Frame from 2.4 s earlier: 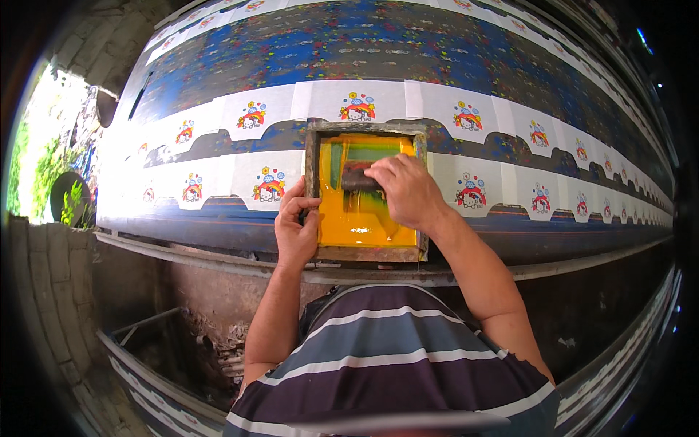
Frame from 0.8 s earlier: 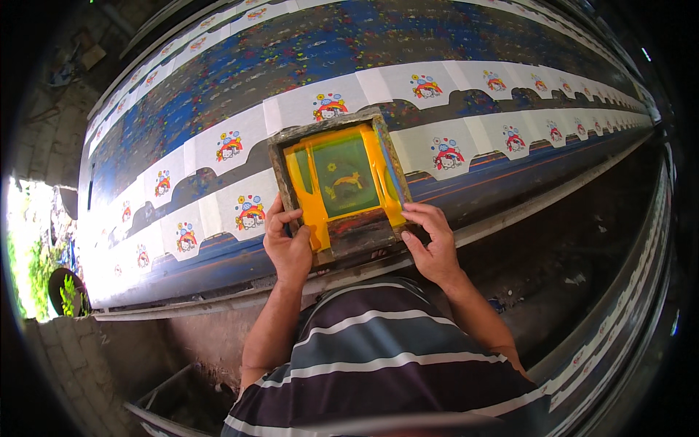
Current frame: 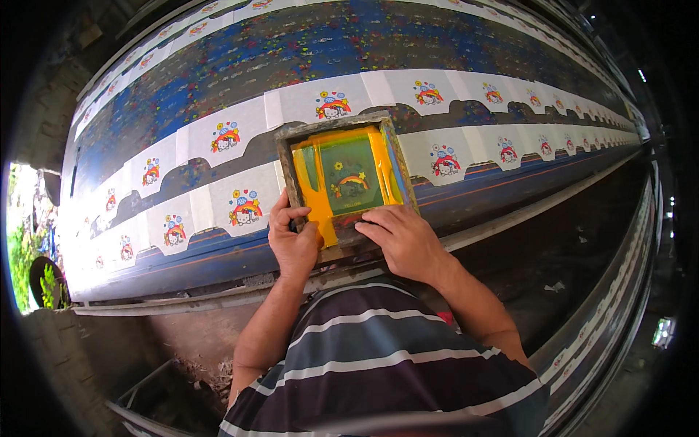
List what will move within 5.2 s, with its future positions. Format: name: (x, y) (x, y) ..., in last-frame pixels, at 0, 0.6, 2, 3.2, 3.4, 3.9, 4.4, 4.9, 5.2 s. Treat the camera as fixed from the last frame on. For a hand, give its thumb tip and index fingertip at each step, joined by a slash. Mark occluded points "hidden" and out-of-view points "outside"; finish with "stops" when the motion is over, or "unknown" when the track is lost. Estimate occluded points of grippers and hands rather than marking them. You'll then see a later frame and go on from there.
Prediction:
wooden screen printing frame with yellow ink: (345, 184) (349, 182) (347, 175) (422, 159) (439, 160) (430, 163) stops
small dark brown squeegee: (357, 224) (358, 211) (369, 218) (420, 199) (420, 199) (418, 204) (433, 211) (406, 136) (400, 161)
left hand: (310, 222)/(306, 212) (306, 214)/(309, 208) (313, 210)/(305, 193) (379, 196)/(381, 181) (396, 194)/(398, 178) (398, 196)/(396, 180) (406, 201)/(407, 187) (402, 200)/(404, 186) (400, 204)/(404, 190)
right hand: (381, 239)/(364, 227) (380, 224)/(360, 210) (383, 242)/(365, 226) (469, 208)/(472, 188) (486, 205)/(490, 187) (469, 213)/(459, 200) (477, 210)/(464, 197) (455, 135)/(438, 123) (457, 156)/(439, 144)

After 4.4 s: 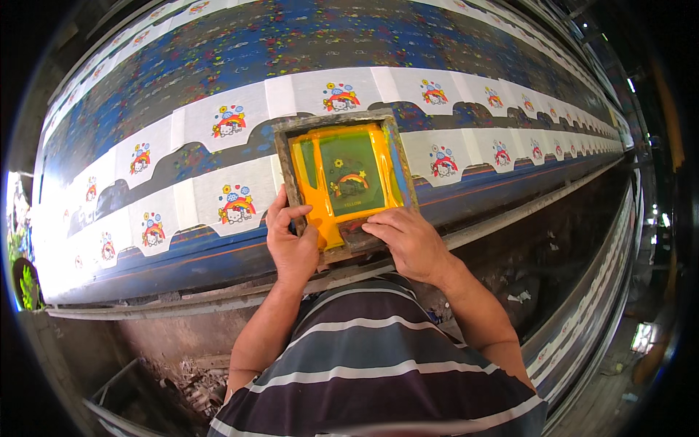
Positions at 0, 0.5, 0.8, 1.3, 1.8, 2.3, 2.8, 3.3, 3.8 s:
wooden screen printing frame with yellow ink: (346, 182) (348, 183) (345, 185) (343, 184) (403, 169) (437, 165) (420, 169) (431, 165) (438, 164)
small dark brown squeegee: (364, 227) (341, 143) (337, 170) (332, 233) (362, 220) (362, 220) (374, 216) (415, 203) (417, 128)
left hand: (310, 226)/(308, 211) (307, 224)/(306, 210) (304, 228)/(305, 215) (301, 226)/(300, 212) (357, 212)/(364, 200) (390, 207)/(393, 192) (386, 208)/(389, 194) (394, 189)/(396, 182) (403, 189)/(405, 179)
right hand: (388, 240)/(368, 226) (369, 150)/(345, 136) (370, 174)/(345, 162) (368, 257)/(355, 234) (453, 218)/(458, 198) (484, 213)/(487, 196) (463, 221)/(454, 207) (472, 209)/(459, 198) (456, 138)/(442, 123)

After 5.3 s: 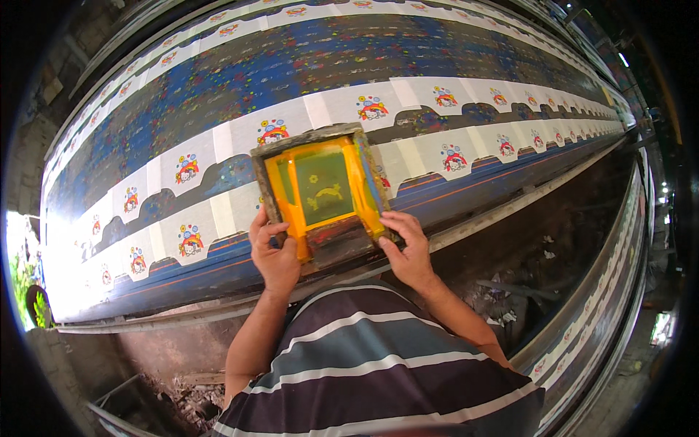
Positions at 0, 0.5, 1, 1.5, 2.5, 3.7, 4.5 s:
wooden screen printing frame with yellow ink: (323, 197) (366, 186) (359, 188) (354, 187) (365, 187) (436, 163) (430, 163)
small dark brown squeegee: (334, 235) (334, 235) (375, 221) (381, 224) (368, 176) (448, 196) (455, 193)
left hand: (287, 237)/(285, 227) (329, 222)/(326, 209) (325, 222)/(322, 210) (320, 226)/(316, 216) (327, 217)/(321, 199) (401, 196)/(403, 184) (404, 197)/(403, 184)
right hand: (383, 240)/(382, 221) (422, 229)/(423, 212) (397, 235)/(384, 222) (401, 227)/(388, 215) (386, 182)/(366, 173) (483, 199)/(483, 184) (471, 197)/(461, 184)

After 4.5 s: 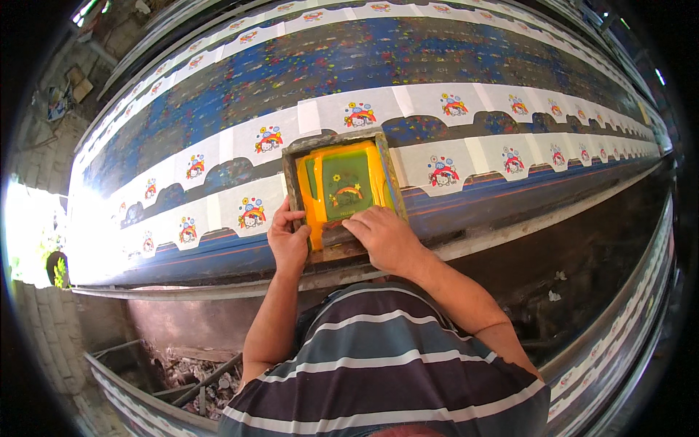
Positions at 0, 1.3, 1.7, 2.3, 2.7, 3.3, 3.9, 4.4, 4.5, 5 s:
wooden screen printing frame with yellow ink: (344, 191) (351, 195) (348, 194) (434, 176) (425, 177) (431, 175) (438, 176) (437, 176) (437, 175) (465, 167)
small dark brown squeegee: (348, 231) (353, 232) (357, 233) (357, 233) (440, 211) (452, 210) (433, 139) (449, 209) (448, 210) (473, 203)
left hand: (307, 227)/(303, 215) (324, 231)/(324, 224) (311, 229)/(310, 220) (393, 207)/(391, 195) (390, 210)/(388, 195) (397, 211)/(397, 202) (405, 209)/(407, 202) (405, 212)/(409, 202) (403, 212)/(406, 203) (426, 201)/(428, 193)
right hand: (366, 237)/(348, 222) (382, 245)/(356, 235) (397, 245)/(394, 228) (485, 223)/(487, 206) (463, 234)/(458, 216) (471, 224)/(458, 211) (451, 148)/(437, 137) (466, 222)/(453, 211) (464, 227)/(453, 215) (508, 215)/(511, 198)

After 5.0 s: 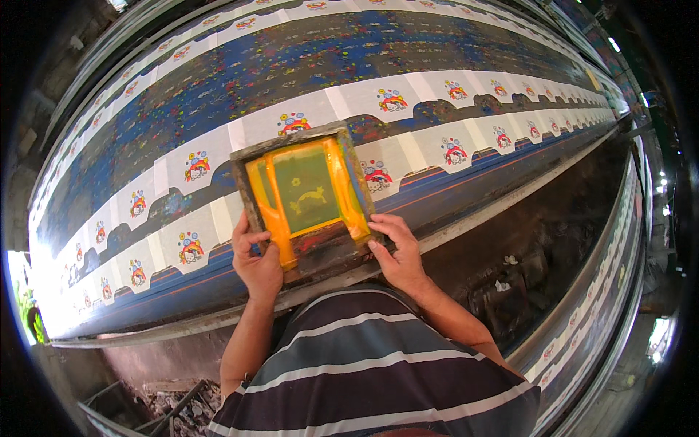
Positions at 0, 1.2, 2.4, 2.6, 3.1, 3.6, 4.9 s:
wooden screen printing frame with yellow ink: (306, 199) (362, 184) (371, 189) (371, 189) (373, 182) (443, 157) (444, 156)
small dark brown squeegee: (320, 239) (383, 214) (371, 169) (382, 200) (390, 214) (390, 214) (467, 172)
left hand: (272, 243)/(267, 236) (328, 224)/(325, 212) (331, 218)/(328, 203) (331, 219)/(329, 204) (336, 221)/(335, 206) (408, 192)/(409, 176) (413, 181)/(414, 169)
right hand: (372, 245)/(372, 224) (402, 231)/(388, 218) (388, 171)/(371, 162) (398, 211)/(382, 201) (426, 220)/(427, 199) (488, 194)/(489, 176) (476, 181)/(466, 171)

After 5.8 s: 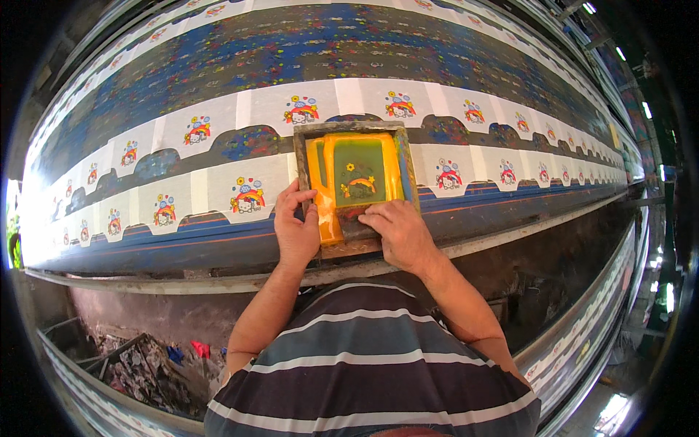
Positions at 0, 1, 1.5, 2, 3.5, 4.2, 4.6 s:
wooden screen printing frame with yellow ink: (356, 188) (440, 177) (426, 177) (431, 179) (436, 179) (499, 176) (484, 175)
small dark brown squeegee: (362, 217) (456, 212) (456, 212) (459, 210) (394, 211) stops
left hand: (312, 208)/(312, 195) (393, 203)/(396, 188) (391, 207)/(394, 189) (394, 207)/(398, 192) (402, 206)/(406, 196) (464, 196)/(469, 185) (461, 198)/(465, 185)
right hand: (381, 230)/(365, 219) (476, 230)/(482, 213) (473, 238)/(478, 222) (467, 219)/(458, 205) (467, 234)/(469, 215) (524, 216)/(530, 201) (522, 226)/(527, 212)

